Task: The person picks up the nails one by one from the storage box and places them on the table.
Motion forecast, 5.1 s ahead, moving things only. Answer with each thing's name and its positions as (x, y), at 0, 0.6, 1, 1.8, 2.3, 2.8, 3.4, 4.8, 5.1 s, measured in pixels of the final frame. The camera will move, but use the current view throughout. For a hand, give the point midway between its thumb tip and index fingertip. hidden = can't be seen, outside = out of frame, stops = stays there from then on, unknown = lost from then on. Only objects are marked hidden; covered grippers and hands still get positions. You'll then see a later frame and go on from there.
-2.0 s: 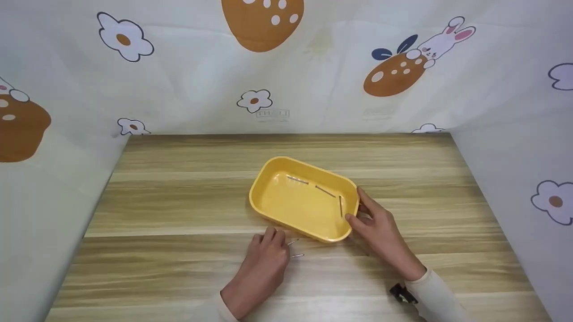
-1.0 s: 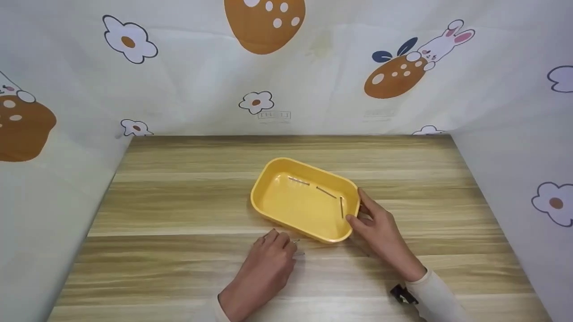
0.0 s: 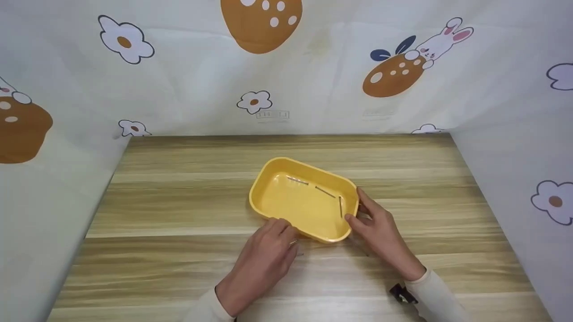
left hand: (293, 244) (299, 233) (302, 223) (303, 215) (305, 211) (305, 208) (308, 206) (309, 198) (308, 196)

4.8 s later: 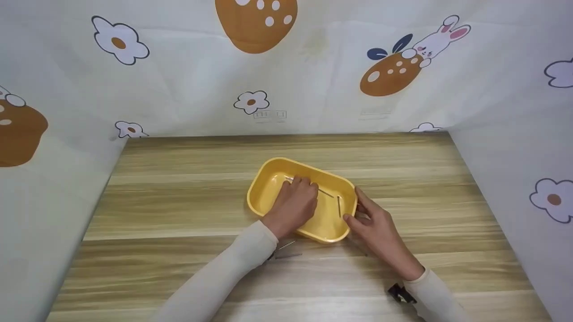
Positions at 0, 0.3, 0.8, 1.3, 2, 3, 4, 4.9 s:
steel nail: (294, 180) (294, 180) (298, 182) (301, 183) (299, 191) hidden (294, 207) (283, 227)
left hand: (308, 198) (306, 196) (297, 189) (295, 187) (291, 190) (292, 193) (281, 209) (274, 229)

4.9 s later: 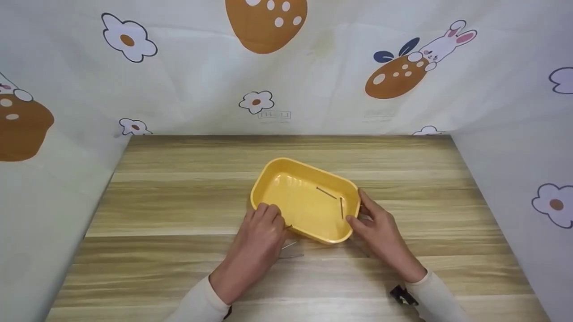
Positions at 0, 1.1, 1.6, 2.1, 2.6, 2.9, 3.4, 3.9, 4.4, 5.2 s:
steel nail: (287, 227) (287, 251) (290, 257) (290, 259) (289, 260) (283, 262) stops
left hand: (278, 228) (276, 252) (277, 256) (279, 258) (279, 259) (279, 259) (284, 256) (299, 236) (307, 222) (306, 202)

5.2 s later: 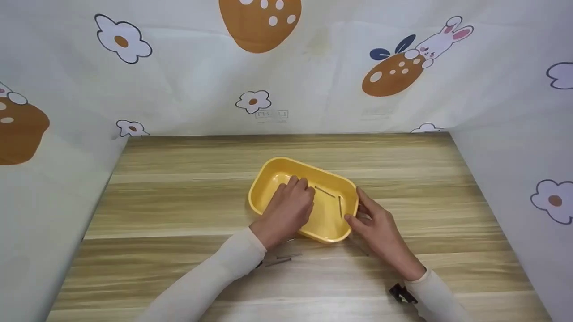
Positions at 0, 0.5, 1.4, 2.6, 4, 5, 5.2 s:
steel nail: (325, 191) (325, 191) (325, 191) (326, 197) (313, 233) (311, 250) (310, 254)
left hand: (305, 202) (306, 194) (311, 193) (312, 198) (292, 234) (292, 253) (291, 253)

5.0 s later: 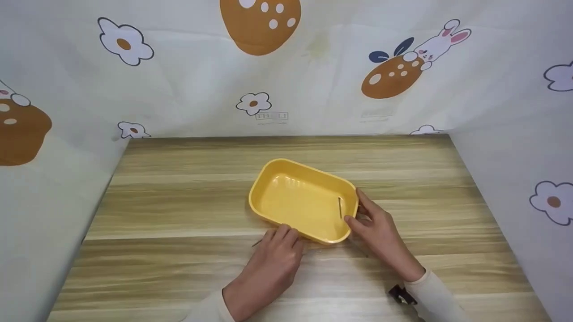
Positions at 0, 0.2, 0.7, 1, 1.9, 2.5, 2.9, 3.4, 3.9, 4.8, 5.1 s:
steel nail: (311, 250) (310, 254) (310, 261) (310, 262) (308, 267) stops
left hand: (292, 254) (291, 254) (292, 260) (292, 263) (290, 264) (289, 264) (293, 267) (309, 271) (319, 260) (326, 233) (326, 225)

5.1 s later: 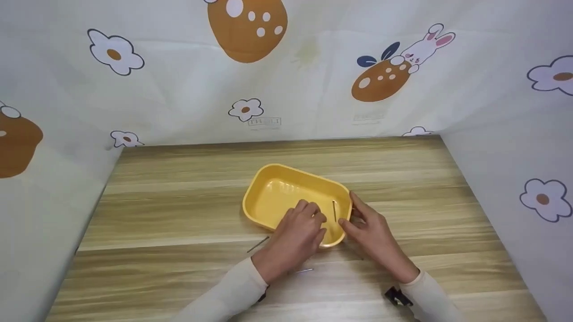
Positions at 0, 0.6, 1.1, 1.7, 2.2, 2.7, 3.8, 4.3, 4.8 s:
steel nail: (335, 211) (335, 211) (335, 211) (335, 211) (335, 211) (335, 214) (332, 217) (329, 215) (323, 212)
left hand: (321, 228) (318, 221) (320, 215) (321, 206) (322, 203) (328, 207) (322, 209) (316, 215) (310, 212)

